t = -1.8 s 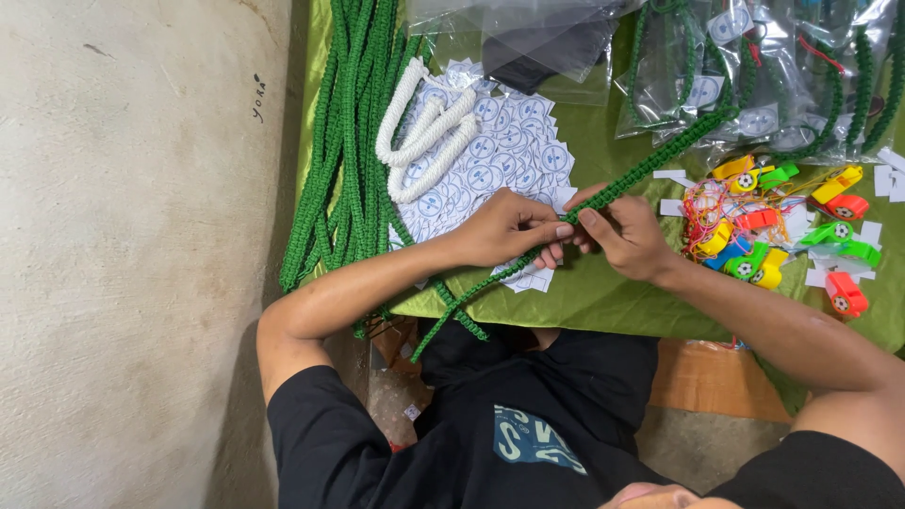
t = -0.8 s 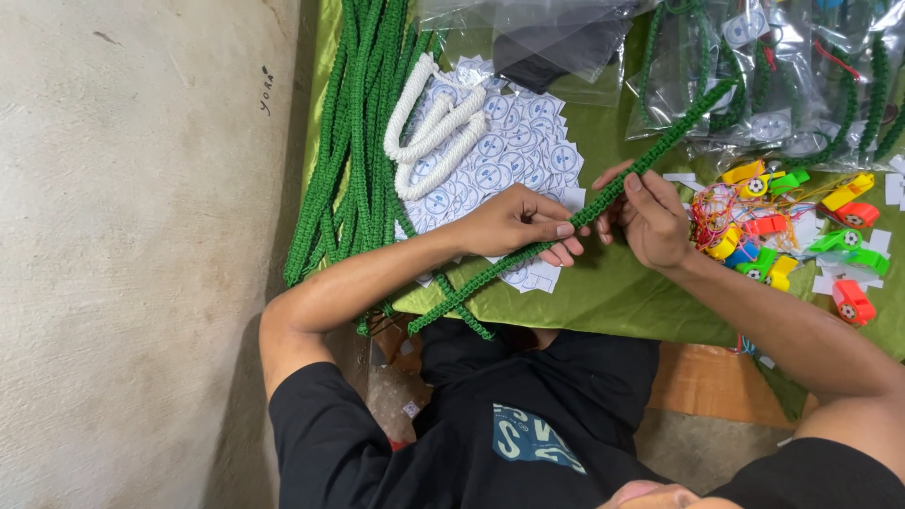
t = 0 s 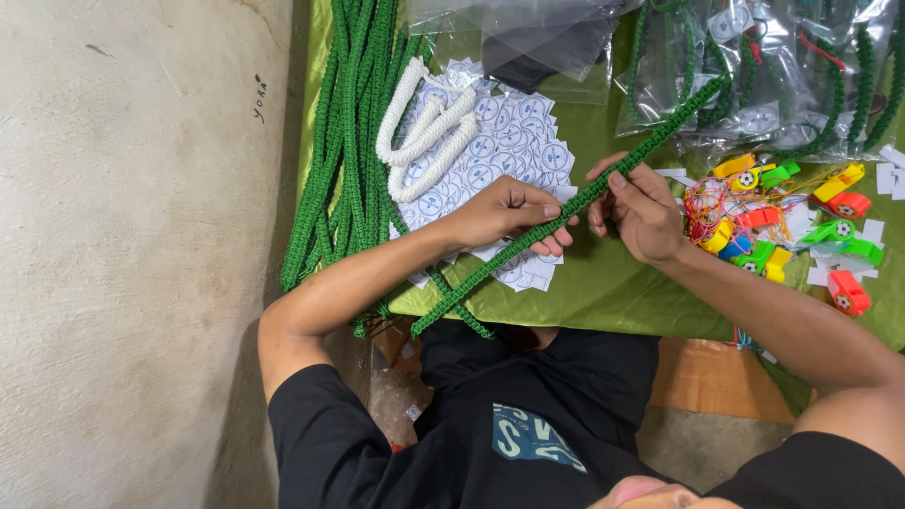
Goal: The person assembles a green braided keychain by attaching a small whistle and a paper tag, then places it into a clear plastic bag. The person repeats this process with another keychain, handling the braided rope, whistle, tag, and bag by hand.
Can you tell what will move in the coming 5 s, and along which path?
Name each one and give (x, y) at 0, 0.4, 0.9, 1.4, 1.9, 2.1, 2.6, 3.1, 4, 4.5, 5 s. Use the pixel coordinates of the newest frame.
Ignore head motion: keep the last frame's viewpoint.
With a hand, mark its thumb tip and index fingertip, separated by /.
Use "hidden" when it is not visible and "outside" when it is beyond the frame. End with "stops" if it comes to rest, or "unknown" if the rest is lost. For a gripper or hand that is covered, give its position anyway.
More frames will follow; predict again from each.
green braided cord: (571, 209) (570, 217) (570, 217) (572, 215) (577, 208) (578, 206) (584, 203) (588, 201) (608, 183) (614, 172) (620, 156)
left hand: (556, 213)/(569, 222) (554, 227)/(569, 221) (558, 228)/(565, 226) (557, 235)/(567, 224) (556, 235)/(568, 224) (559, 228)/(563, 228) (557, 235)/(572, 222) (559, 233)/(568, 229) (554, 233)/(573, 226) (555, 242)/(573, 224) (556, 234)/(570, 227)
right hand: (616, 175)/(591, 175) (612, 178)/(588, 176) (595, 194)/(582, 188) (583, 210)/(574, 200) (605, 180)/(588, 182) (595, 189)/(583, 186) (596, 189)/(584, 188) (601, 184)/(584, 196) (616, 166)/(591, 181) (612, 172)/(590, 184) (590, 189)/(583, 210)

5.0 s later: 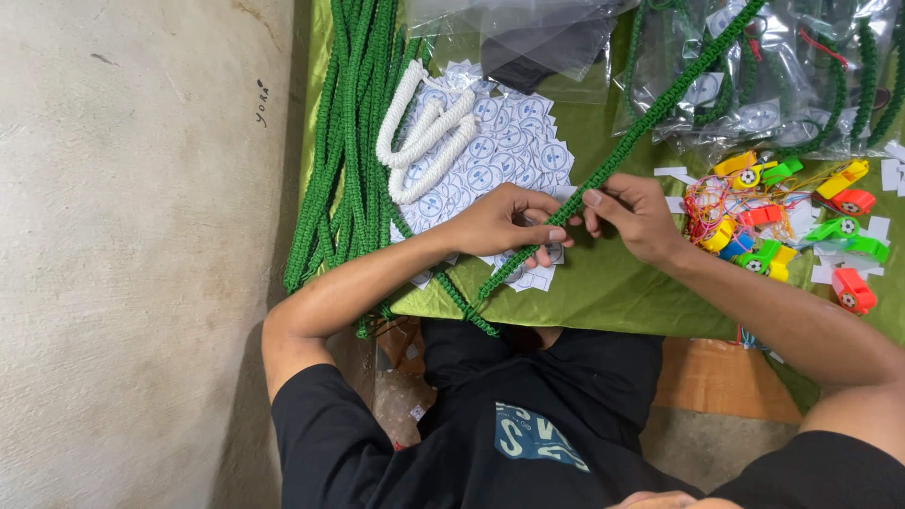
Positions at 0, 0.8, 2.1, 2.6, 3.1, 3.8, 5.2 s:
green braided cord: (619, 156) (631, 150) (640, 146) (640, 138) stops
left hand: (556, 235)/(570, 227) (558, 234)/(566, 239) (558, 238)/(565, 226) (556, 233)/(561, 220) (554, 249)/(568, 217) (553, 234)/(570, 228) (557, 266)/(557, 262)
right hand: (590, 189)/(583, 210) (603, 182)/(581, 187) (587, 203)/(577, 203) (578, 212)/(573, 203) (586, 197)/(577, 195) (606, 185)/(588, 172) (587, 201)/(588, 193)

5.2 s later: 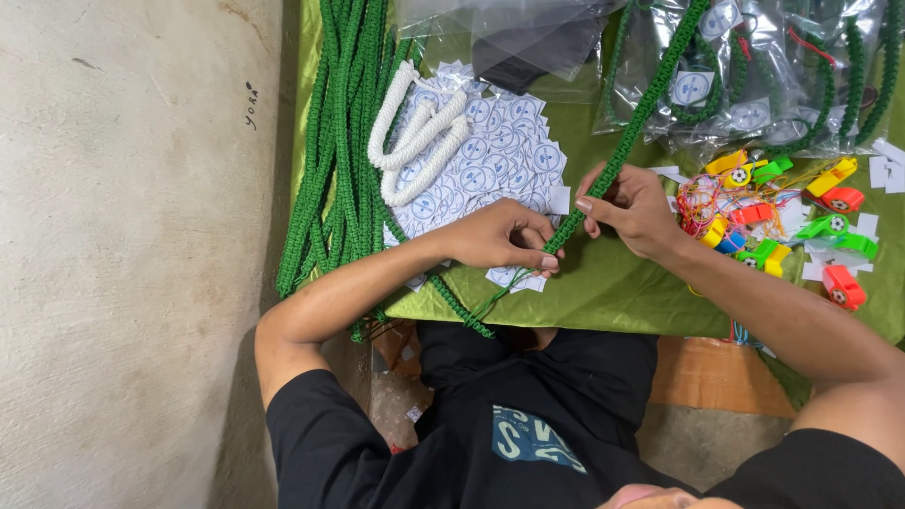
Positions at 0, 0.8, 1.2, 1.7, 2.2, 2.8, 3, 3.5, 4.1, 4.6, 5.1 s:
green braided cord: (631, 133) (630, 134) (633, 134) (633, 136) (633, 138) (629, 144) (623, 156) (618, 166) (608, 176) (604, 183) (595, 191)
left hand: (551, 266)/(552, 262) (551, 272)/(552, 264) (555, 264)/(559, 261) (550, 262)/(569, 244) (550, 273)/(564, 252) (547, 276)/(562, 249) (555, 253)/(556, 254) (555, 256)/(554, 257) (552, 253)/(561, 238) (552, 252)/(564, 236) (552, 244)/(557, 240)
right hand: (580, 201)/(582, 193) (583, 197)/(579, 200) (596, 185)/(588, 192) (600, 183)/(586, 192) (602, 183)/(589, 186) (599, 184)/(587, 187) (587, 193)/(583, 193) (591, 190)/(588, 188) (575, 207)/(579, 191) (586, 189)/(580, 188) (595, 184)/(579, 188)

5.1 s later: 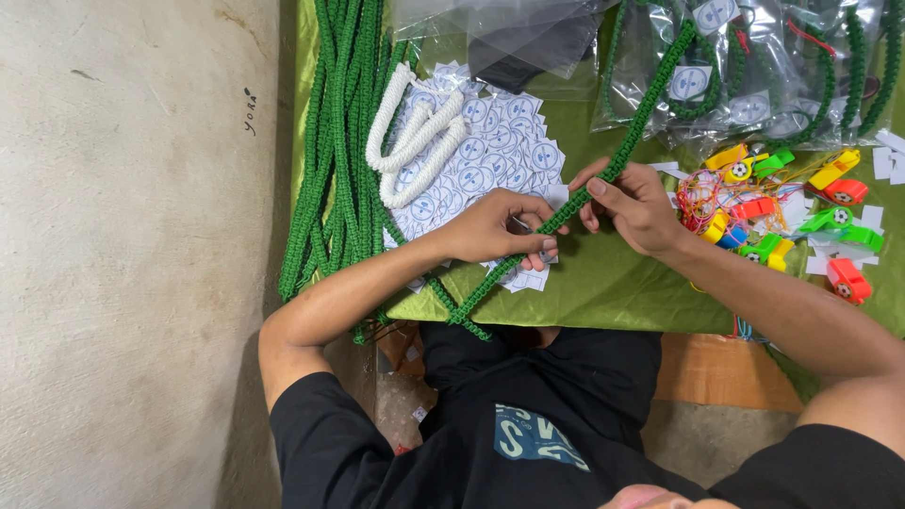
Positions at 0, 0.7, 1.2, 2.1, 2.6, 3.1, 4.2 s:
green braided cord: (593, 188) (579, 200) (568, 209) (558, 221) (562, 219) (556, 216) (545, 225)
left hand: (550, 242)/(556, 238) (552, 234)/(553, 239) (552, 238)/(555, 238) (555, 237)/(557, 242) (552, 238)/(548, 256) (550, 227)/(560, 240) (549, 227)/(555, 237)
right hand: (593, 181)/(577, 185) (583, 193)/(570, 194) (582, 195)/(569, 195) (570, 209)/(561, 205) (575, 201)/(566, 198) (577, 191)/(569, 193) (590, 175)/(566, 187)

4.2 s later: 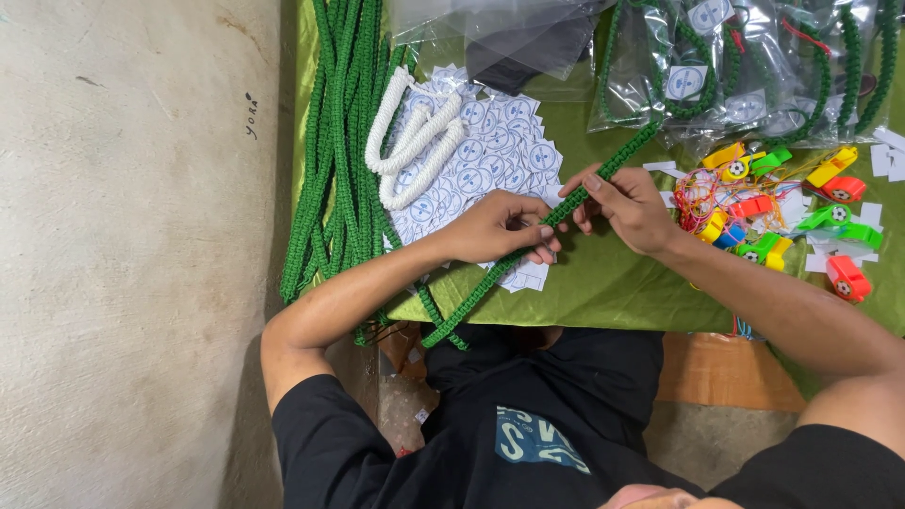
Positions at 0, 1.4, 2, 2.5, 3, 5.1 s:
green braided cord: (546, 226) (506, 263) (483, 272) (468, 266) (466, 269) (474, 260)
left hand: (549, 228)/(555, 238) (547, 228)/(549, 246) (538, 219)/(556, 229) (541, 210)/(555, 224) (545, 224)/(542, 240) (552, 196)/(540, 225)
right hand: (590, 176)/(566, 188) (593, 176)/(565, 186) (567, 201)/(557, 201) (660, 176)/(643, 151) (751, 181)/(753, 159) unknown

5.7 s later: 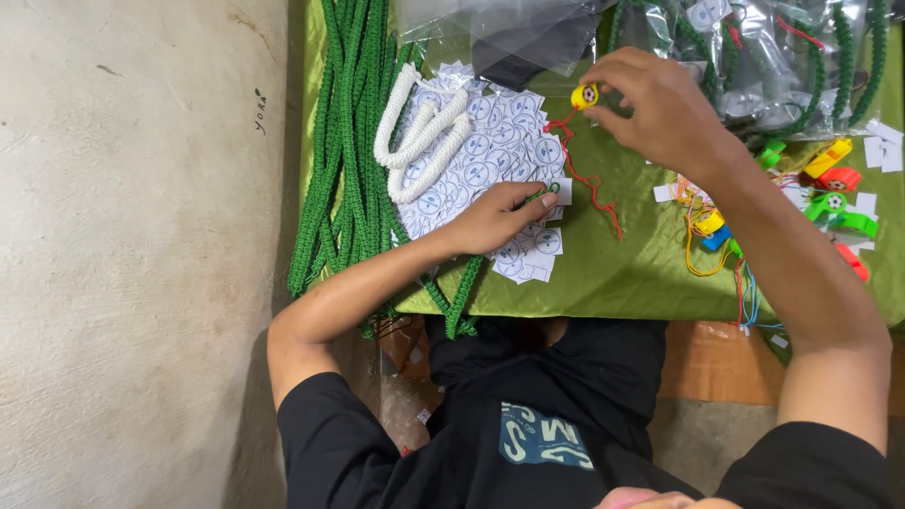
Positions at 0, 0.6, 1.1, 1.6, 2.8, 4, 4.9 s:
left hand: (549, 198)/(534, 226) (546, 192)/(544, 229) (554, 207)/(553, 213) (553, 204)/(554, 200) (540, 182)/(554, 195) (549, 195)/(563, 178) (554, 207)/(559, 196)
right hand: (596, 114)/(588, 87) (609, 229)/(615, 204) (627, 214)/(604, 189) (588, 211)/(571, 167) (597, 185)/(584, 176) (576, 197)/(574, 184) (570, 199)/(585, 191)

